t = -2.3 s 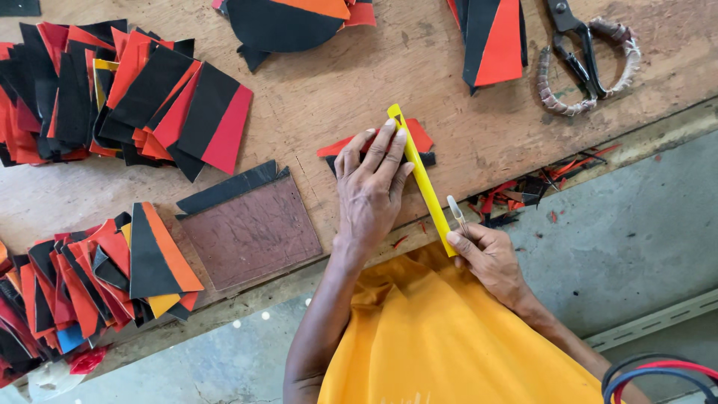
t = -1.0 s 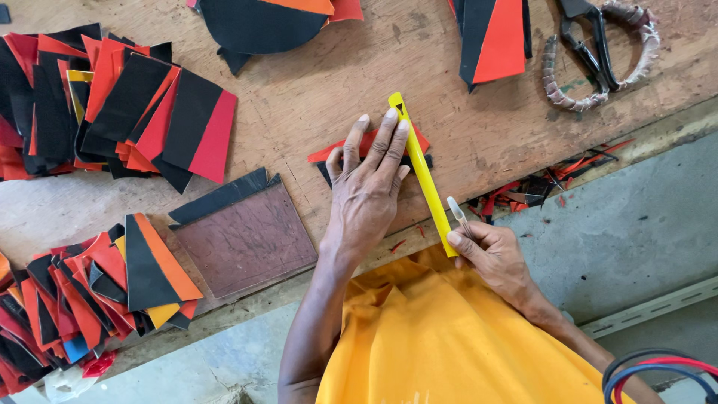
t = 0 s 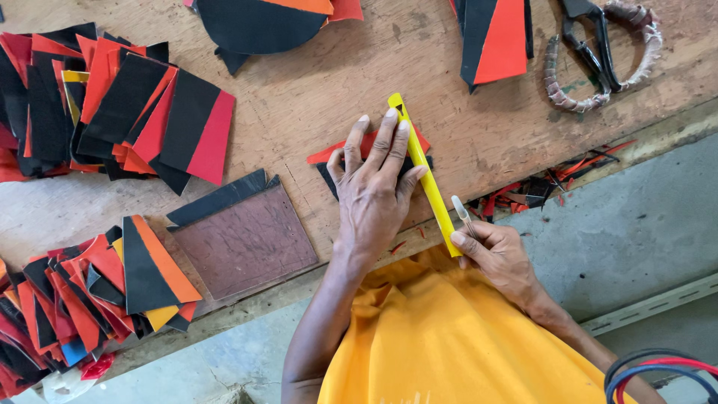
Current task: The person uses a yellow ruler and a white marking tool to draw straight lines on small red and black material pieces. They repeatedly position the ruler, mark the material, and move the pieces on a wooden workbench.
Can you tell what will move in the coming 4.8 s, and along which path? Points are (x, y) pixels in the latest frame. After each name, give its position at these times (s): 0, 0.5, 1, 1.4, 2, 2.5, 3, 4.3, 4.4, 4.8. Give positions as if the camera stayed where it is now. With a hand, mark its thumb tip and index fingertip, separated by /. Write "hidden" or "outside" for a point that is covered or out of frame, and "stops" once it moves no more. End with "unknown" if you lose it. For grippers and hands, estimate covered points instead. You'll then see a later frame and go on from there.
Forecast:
yellow ruler: (425, 175) (427, 174) (423, 173) (421, 172) (421, 173) (421, 174) (420, 173) (492, 93) (502, 72) (508, 53)
white marking pen: (466, 220) (555, 158) (480, 128) (460, 113) (479, 142) (475, 144) (488, 173) (519, 163) (525, 142) (525, 138)
red and black leather piece: (375, 155) (375, 155) (372, 153) (369, 153) (370, 155) (371, 155) (370, 153) (379, 157) (381, 162) (385, 168)
left hand: (423, 168)/(403, 124) (423, 170)/(406, 129) (419, 168)/(404, 128) (418, 168)/(401, 127) (418, 171)/(402, 128) (418, 170)/(402, 128) (417, 170)/(401, 128) (401, 170)/(368, 135) (390, 165)/(368, 146) (373, 157)/(356, 123)
right hand: (455, 236)/(450, 247) (478, 173)/(485, 164) (434, 161)/(440, 151) (431, 149)/(434, 142) (425, 132)/(436, 126) (421, 132)/(430, 129) (433, 165)/(443, 158) (489, 191)/(492, 197) (494, 165)/(498, 173) (495, 159)/(496, 168)

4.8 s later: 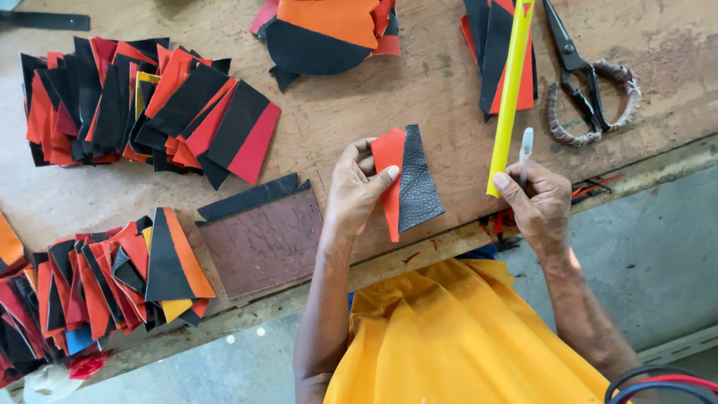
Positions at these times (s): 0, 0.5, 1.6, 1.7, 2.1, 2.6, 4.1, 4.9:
yellow ruler: (510, 92) (510, 95) (424, 180) (424, 180) (424, 179) (426, 179) (424, 172) (424, 173)
white marking pen: (525, 160) (520, 152) (453, 218) (453, 217) (453, 218) (465, 223) (550, 290) (528, 239)
left hand: (396, 169)/(383, 141) (394, 163)/(374, 135) (414, 177)/(411, 139) (415, 178)/(411, 139) (411, 176)/(413, 137) (384, 178)/(415, 144) (409, 184)/(410, 139) (410, 184)/(410, 141)
right hand: (500, 177)/(500, 185) (498, 173)/(500, 182) (444, 239)/(443, 249) (445, 240)/(444, 249) (446, 241)/(444, 251) (452, 247)/(451, 253) (504, 252)/(495, 239) (529, 278)/(514, 269)

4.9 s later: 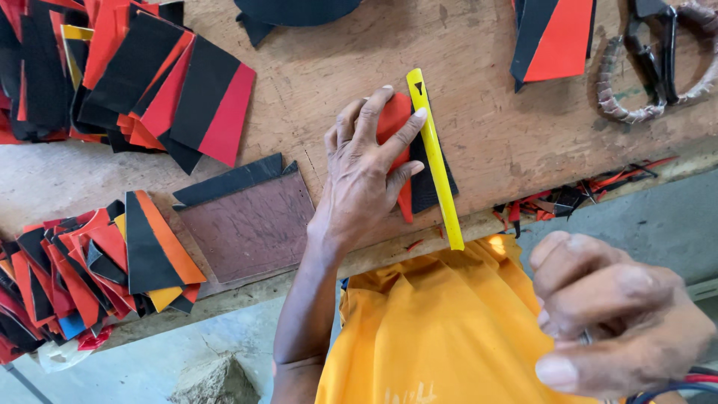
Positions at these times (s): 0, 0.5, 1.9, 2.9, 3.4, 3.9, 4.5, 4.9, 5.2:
white marking pen: (586, 337) (454, 204) (439, 228) (506, 156) (483, 120) (503, 117) (484, 135) (498, 51) (507, 93)
red and black leather piece: (414, 157) (416, 141) (429, 145) (391, 165) (385, 154) (388, 173) (380, 152) (385, 158) (387, 169)
left hand: (417, 171)/(421, 117) (418, 162)/(424, 109) (441, 170)/(424, 109) (435, 185)/(414, 101) stops
right hand: (582, 401)/(559, 377) (444, 244)/(463, 187) (456, 251)/(456, 194) (460, 181)/(461, 171) (453, 150)/(452, 146) (456, 160)/(463, 155) (453, 167)/(455, 162) (445, 95)/(454, 91) (444, 84)/(455, 78)

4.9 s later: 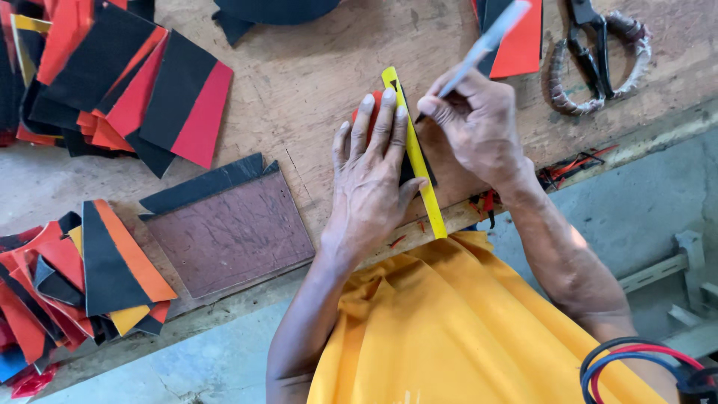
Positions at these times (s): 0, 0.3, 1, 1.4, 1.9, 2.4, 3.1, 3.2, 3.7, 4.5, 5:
yellow ruler: (415, 153) (416, 157) (411, 157) (413, 158) (413, 153) (412, 154) (417, 163) (417, 163) (453, 127) (496, 77) (514, 71)
white marking pen: (473, 58) (484, 95) (483, 125) (474, 98) (490, 130) (484, 146) (490, 167) (482, 207) (505, 171) (550, 128) (567, 120)
red and black leather piece: (395, 148) (397, 159) (385, 162) (388, 163) (388, 158) (389, 157) (414, 174) stops
left hand: (420, 187)/(401, 108) (419, 188)/(402, 106) (417, 188)/(397, 109) (418, 187)/(398, 108) (419, 187)/(398, 107) (418, 183)/(398, 103) (401, 171)/(375, 109) (363, 153)/(339, 112) (354, 144)/(326, 100) (362, 113)/(353, 106) (332, 64)/(336, 49)
right hand: (426, 99)/(435, 95) (427, 88)/(437, 83) (424, 113)/(437, 111) (418, 93)/(428, 88) (430, 127)/(438, 124) (439, 176)/(446, 168) (480, 189)/(478, 187) (476, 223)/(479, 220) (498, 199)/(494, 199) (521, 160)/(516, 167) (533, 157)/(522, 161)

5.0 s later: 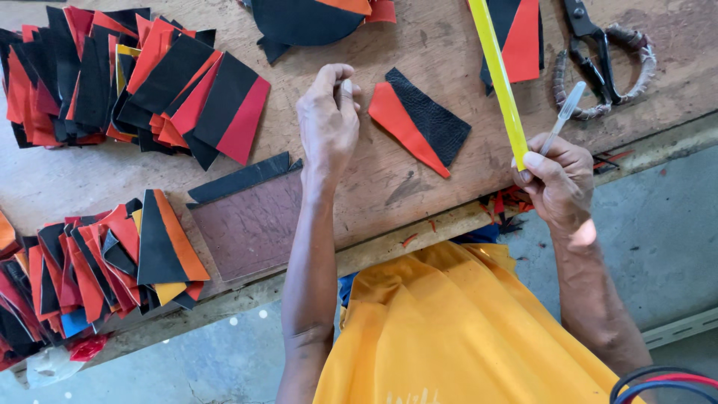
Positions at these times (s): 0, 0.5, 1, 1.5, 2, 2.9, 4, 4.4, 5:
yellow ruler: (498, 76) (516, 76) (519, 71) (466, 119) (438, 164) (441, 164) (440, 162) (438, 162) (433, 159)
white marking pen: (561, 119) (572, 113) (568, 109) (510, 176) (474, 212) (462, 222) (461, 218) (542, 159) (475, 132)
red and black leather piece: (418, 121) (418, 121) (406, 149) (403, 151) (402, 149) (404, 148) (401, 148) (397, 150) (392, 150)
left hand: (348, 82)/(351, 71) (408, 107)/(396, 60) (382, 138)/(382, 125) (380, 139)/(379, 128) (433, 164)/(423, 122) (432, 163)/(426, 120) (433, 162)/(426, 121) (438, 166)/(424, 121) (433, 168)/(424, 125)
right hand: (533, 155)/(524, 160) (539, 152)/(524, 152) (536, 147)/(525, 148) (494, 205)/(488, 208) (468, 235)/(464, 240) (462, 238)/(461, 244) (468, 235)/(468, 239) (483, 169)/(485, 163) (448, 153)/(451, 146)

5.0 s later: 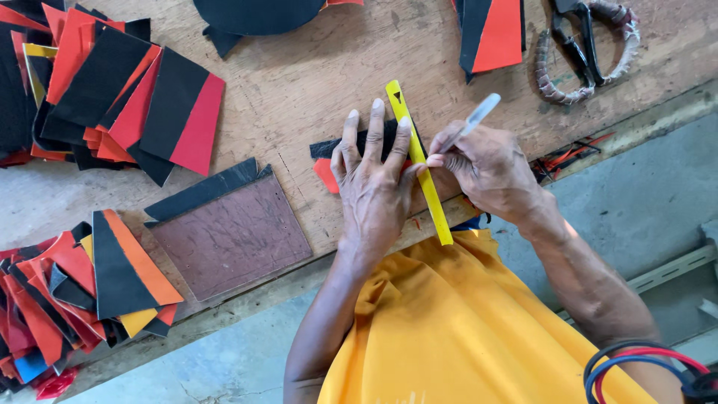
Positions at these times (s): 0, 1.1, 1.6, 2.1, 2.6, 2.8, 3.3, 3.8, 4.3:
yellow ruler: (420, 163) (420, 161) (420, 164) (421, 163) (420, 162) (420, 162) (422, 164) (471, 109) (501, 77)
white marking pen: (463, 130) (474, 134) (430, 75) (465, 102) (455, 110) (438, 85) (510, 118) (513, 193) (535, 136)
red and black leather piece: (372, 154) (373, 153) (373, 155) (374, 155) (372, 155) (372, 154) (375, 153) (383, 180) (385, 167)
left hand: (418, 169)/(406, 122) (419, 171)/(407, 124) (420, 168)/(408, 122) (419, 168)/(406, 121) (418, 168)/(405, 123) (419, 168)/(406, 123) (421, 171)/(407, 123) (384, 179)/(354, 148) (361, 164)/(339, 142)
right hand: (434, 154)/(438, 147) (437, 162)/(440, 152) (414, 118)/(423, 113) (431, 144)/(440, 138) (427, 150)/(435, 143) (417, 128)/(428, 124) (490, 149)/(486, 155) (489, 210)/(482, 218) (506, 163)/(497, 177)

